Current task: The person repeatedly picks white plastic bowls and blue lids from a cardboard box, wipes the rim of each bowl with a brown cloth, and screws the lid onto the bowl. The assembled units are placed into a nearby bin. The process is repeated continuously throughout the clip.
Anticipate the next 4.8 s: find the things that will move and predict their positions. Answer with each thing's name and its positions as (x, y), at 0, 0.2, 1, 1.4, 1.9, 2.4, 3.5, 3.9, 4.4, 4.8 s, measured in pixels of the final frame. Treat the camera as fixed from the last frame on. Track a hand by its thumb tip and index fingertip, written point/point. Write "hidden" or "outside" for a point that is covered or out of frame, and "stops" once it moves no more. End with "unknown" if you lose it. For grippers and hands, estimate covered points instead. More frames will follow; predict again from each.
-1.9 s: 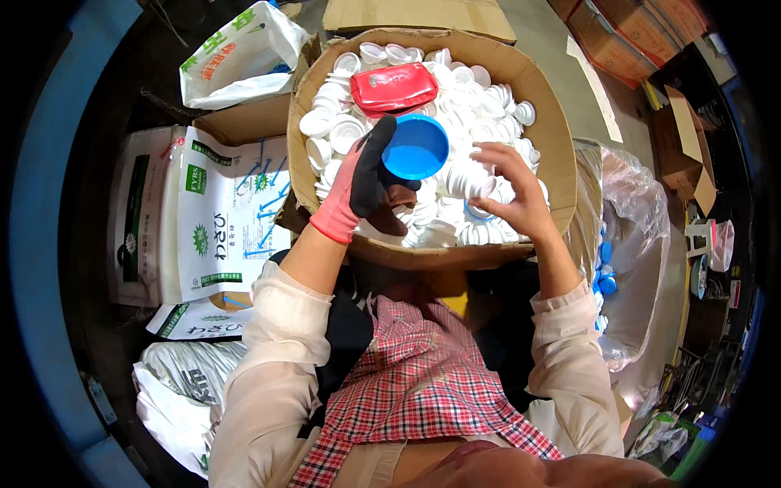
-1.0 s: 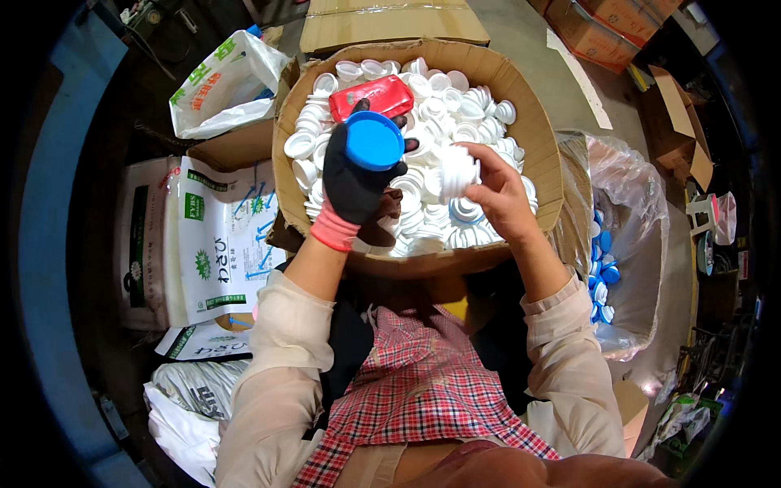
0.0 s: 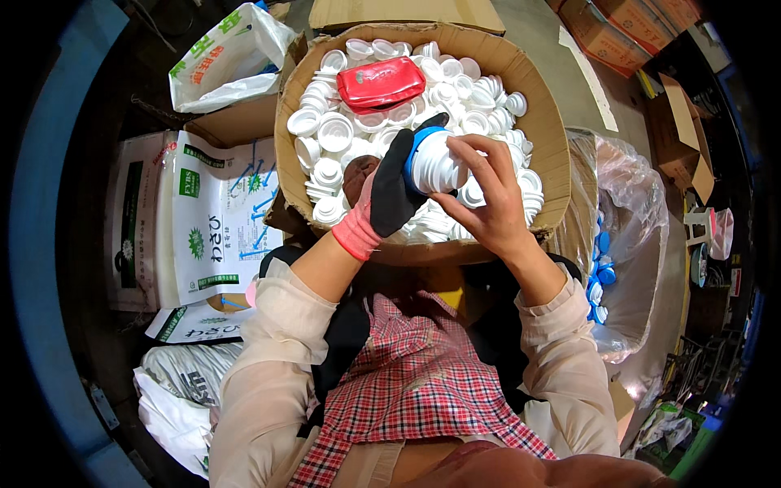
blue plastic lid: (416, 156) (416, 157) (447, 152) (431, 129) (432, 160) (430, 193) (463, 187) hidden hidden hidden
white plastic bowl: (439, 162) (439, 163) (447, 174) (423, 152) (414, 148) (449, 181) (476, 193) (609, 262) hidden hidden
white bowl with blue lid: (475, 200) (475, 200) (475, 200) (475, 200) (473, 195) (485, 211) (501, 243) (606, 270) (567, 281) hidden
left hand: (445, 184)/(434, 129) (441, 184)/(438, 128) (418, 177)/(418, 152) (417, 180)/(412, 150) (416, 178)/(412, 144) (445, 166)/(445, 158) (446, 224)/(449, 160) (436, 240)/(459, 207) (435, 255)/(456, 221) (434, 254)/(451, 222)
right hand: (443, 197)/(453, 143) (445, 197)/(453, 144) (456, 180)/(457, 152) (473, 151)/(477, 135) (466, 210)/(484, 184) (517, 219)/(463, 154) (505, 276)/(493, 218) (601, 270)/(616, 259) (565, 272)/(577, 281) (583, 290)/(600, 285)

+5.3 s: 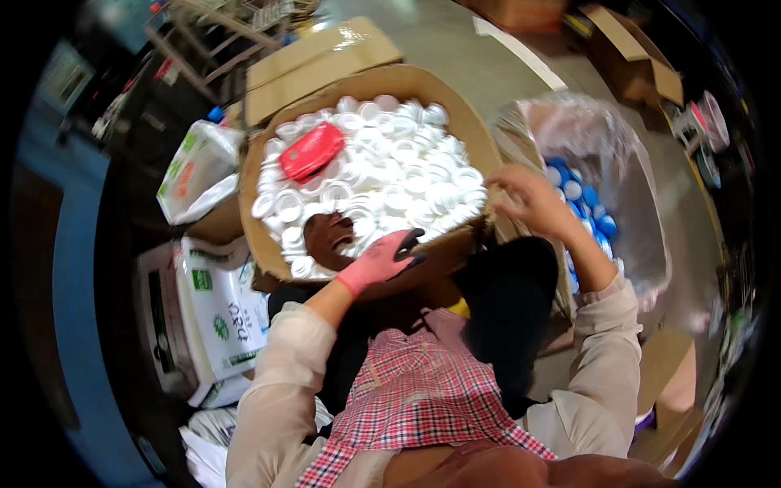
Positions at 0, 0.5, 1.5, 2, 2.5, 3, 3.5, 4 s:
left hand: (416, 260)/(420, 233) (346, 241)/(334, 222) (383, 250)/(380, 233) (388, 251)/(383, 235) (386, 254)/(381, 238) stops
right hand: (495, 208)/(491, 184) (396, 252)/(390, 236) (393, 259)/(388, 248) (394, 255)/(391, 249) (393, 260)/(388, 254) (391, 261)/(390, 254) (392, 263)/(390, 254) (394, 256)/(393, 252)

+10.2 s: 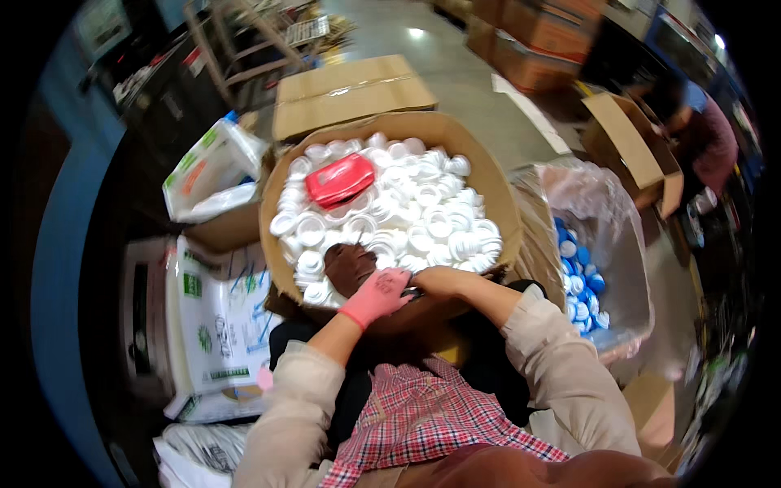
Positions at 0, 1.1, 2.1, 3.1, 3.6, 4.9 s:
blue plastic lid: hidden hidden hidden (271, 308) (300, 306) (296, 247)
blue plastic lid: hidden hidden hidden (276, 244) (276, 244) (311, 234)
left hand: (412, 298)/(406, 279) (404, 297)/(404, 281) (406, 293)/(406, 277) (232, 265)/(220, 252) (283, 301)/(284, 289) (289, 244)/(279, 229)
right hand: (419, 298)/(407, 291) (414, 296)/(411, 293) (416, 294)/(413, 289) (397, 327)/(390, 308) (424, 325)/(406, 312) (365, 283)/(353, 254)

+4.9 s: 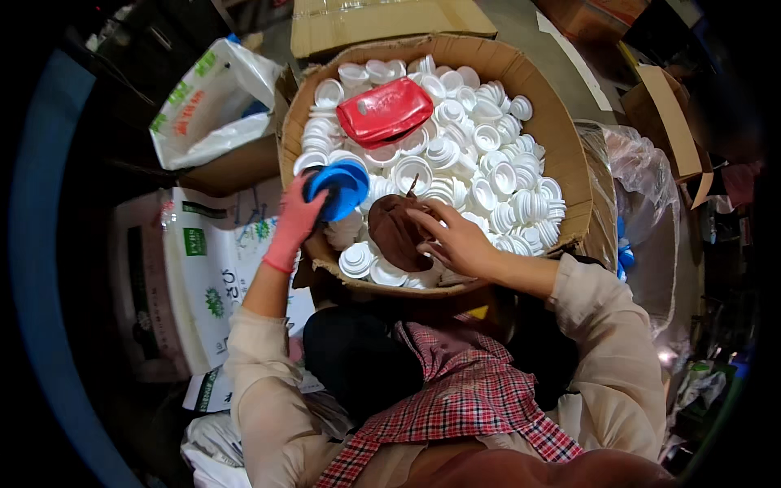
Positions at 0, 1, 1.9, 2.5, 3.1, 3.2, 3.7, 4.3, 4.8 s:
brown cloth: (400, 231) (492, 234) (468, 237) stops
blue plastic lid: (332, 194) (440, 199) (414, 178) (447, 174) (446, 176) (439, 175) (433, 175) (462, 177) (464, 173)
blue plastic lid: (351, 178) (364, 190) stops
white plastic bowl: hidden hidden (488, 175) (526, 179) (510, 178) (512, 170) (515, 177) (497, 197) (493, 198)
left hand: (324, 193)/(311, 172) (435, 162)/(458, 163) (382, 148)/(428, 142) (417, 142)/(468, 140) (398, 141)/(465, 138) (391, 142)/(461, 137) (382, 144)/(450, 135) (498, 203)/(488, 151) (481, 191)/(478, 153)
right hand: (424, 250)/(414, 214) (466, 187)/(469, 171) (484, 182)/(482, 175) (534, 204)/(524, 151) (537, 172)/(511, 150) (540, 179)/(521, 142) (547, 172)/(525, 150) (500, 227)/(515, 188) (499, 228)/(509, 192)

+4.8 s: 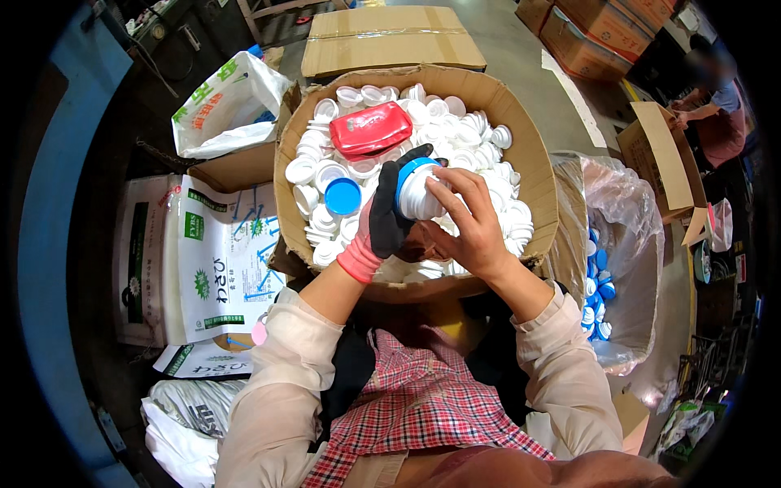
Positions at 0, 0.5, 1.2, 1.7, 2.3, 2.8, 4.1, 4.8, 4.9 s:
brown cloth: (417, 245) (417, 245) (417, 245) (417, 245) (417, 245) (400, 228) (429, 241) stops
blue plastic lid: (412, 178) (422, 177) (431, 186) hidden hidden hidden hidden hidden hidden
blue plastic lid: (343, 196) (343, 196) (343, 196) (343, 196) (329, 199) (369, 183) (341, 175) (402, 190) (411, 192)
white plastic bowl: (423, 193) (428, 197) (437, 196) (578, 298) hidden hidden hidden hidden hidden
white plastic bowl: hidden hidden hidden hidden hidden hidden (475, 184) (477, 192) (467, 202)
left hand: (415, 187)/(418, 158) (431, 202)/(432, 163) (404, 190)/(400, 182) (363, 173)/(362, 171) (327, 183)/(324, 167) (356, 170)/(368, 154) (306, 154)/(349, 152) (354, 152)/(419, 156) (365, 153)/(429, 157)
right hand: (435, 223)/(431, 184) (433, 214)/(439, 163) (432, 206)/(443, 176) (576, 288)/(590, 286) (595, 261)/(598, 259) (400, 253)/(398, 218) (454, 212)/(466, 179) (481, 217)/(485, 171) (477, 227)/(473, 175)

